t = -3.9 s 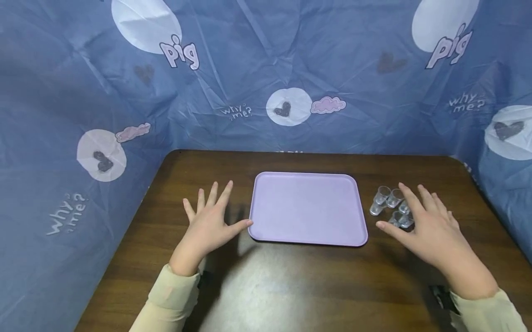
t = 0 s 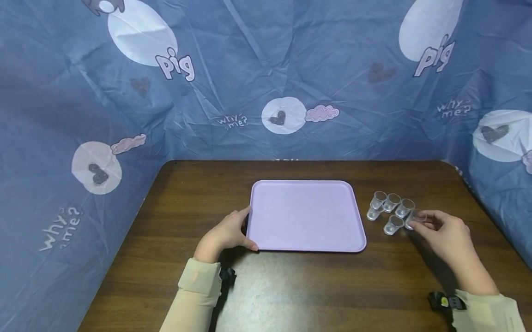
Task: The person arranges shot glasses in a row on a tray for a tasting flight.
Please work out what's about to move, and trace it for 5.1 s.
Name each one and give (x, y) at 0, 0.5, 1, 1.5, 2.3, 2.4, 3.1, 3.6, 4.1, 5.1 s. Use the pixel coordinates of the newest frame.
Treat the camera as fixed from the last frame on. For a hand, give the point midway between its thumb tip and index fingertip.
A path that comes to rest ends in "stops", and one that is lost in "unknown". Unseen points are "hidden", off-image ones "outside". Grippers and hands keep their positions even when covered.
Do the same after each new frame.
clear shot glass: (412, 219) (411, 211) (384, 207) (348, 209) (309, 213) (305, 214) (281, 215) (268, 215) stops
right hand: (404, 216) (399, 209) (374, 205) (339, 208) (303, 212) (299, 213) (276, 214) (263, 213) (261, 214) (271, 210)

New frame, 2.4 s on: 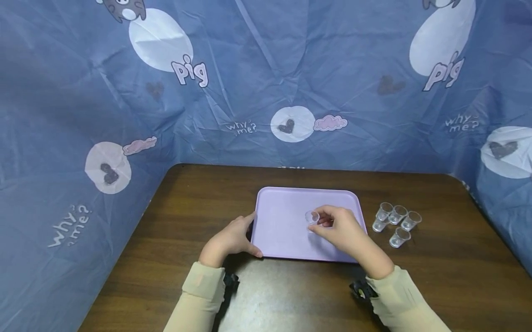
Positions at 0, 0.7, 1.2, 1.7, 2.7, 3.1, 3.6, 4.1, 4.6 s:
clear shot glass: (312, 221) (288, 222) (274, 222) stops
right hand: (306, 220) (283, 220) (270, 219) (267, 220) (278, 216) (292, 210) (319, 205) (344, 206) (367, 210)

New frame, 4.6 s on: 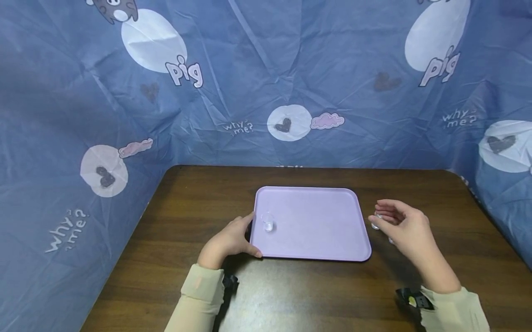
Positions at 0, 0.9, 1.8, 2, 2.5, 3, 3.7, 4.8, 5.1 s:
clear shot glass: (398, 235) (398, 235) (398, 235) (398, 235) (398, 234) (398, 235) (392, 227) (352, 219) (342, 217)
right hand: (365, 208) (389, 214) (391, 227) (389, 230) (386, 232) (386, 233) (381, 225) (343, 217) (333, 216)

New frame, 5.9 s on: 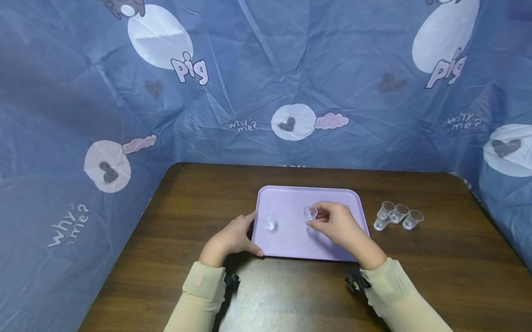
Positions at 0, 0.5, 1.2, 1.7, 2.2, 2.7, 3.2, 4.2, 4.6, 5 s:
clear shot glass: (311, 217) (293, 219) (287, 220) stops
right hand: (304, 215) (287, 216) (282, 220) (281, 220) (287, 215) (297, 211) (314, 208) (346, 207) (358, 207) (370, 207)

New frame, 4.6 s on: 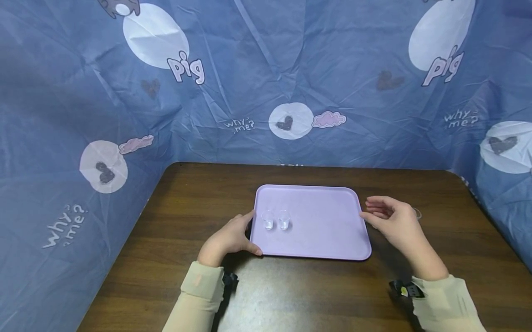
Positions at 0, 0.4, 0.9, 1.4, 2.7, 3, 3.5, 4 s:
right hand: (355, 206) (368, 205) (375, 207) (376, 211) (371, 218) (371, 218) (372, 218) (367, 211)

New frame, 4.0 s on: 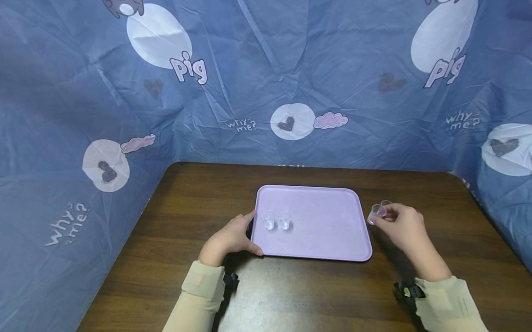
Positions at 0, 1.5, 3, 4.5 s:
clear shot glass: (376, 215) (323, 216) (302, 220) (302, 221)
right hand: (368, 212) (317, 215) (298, 219) (306, 217)

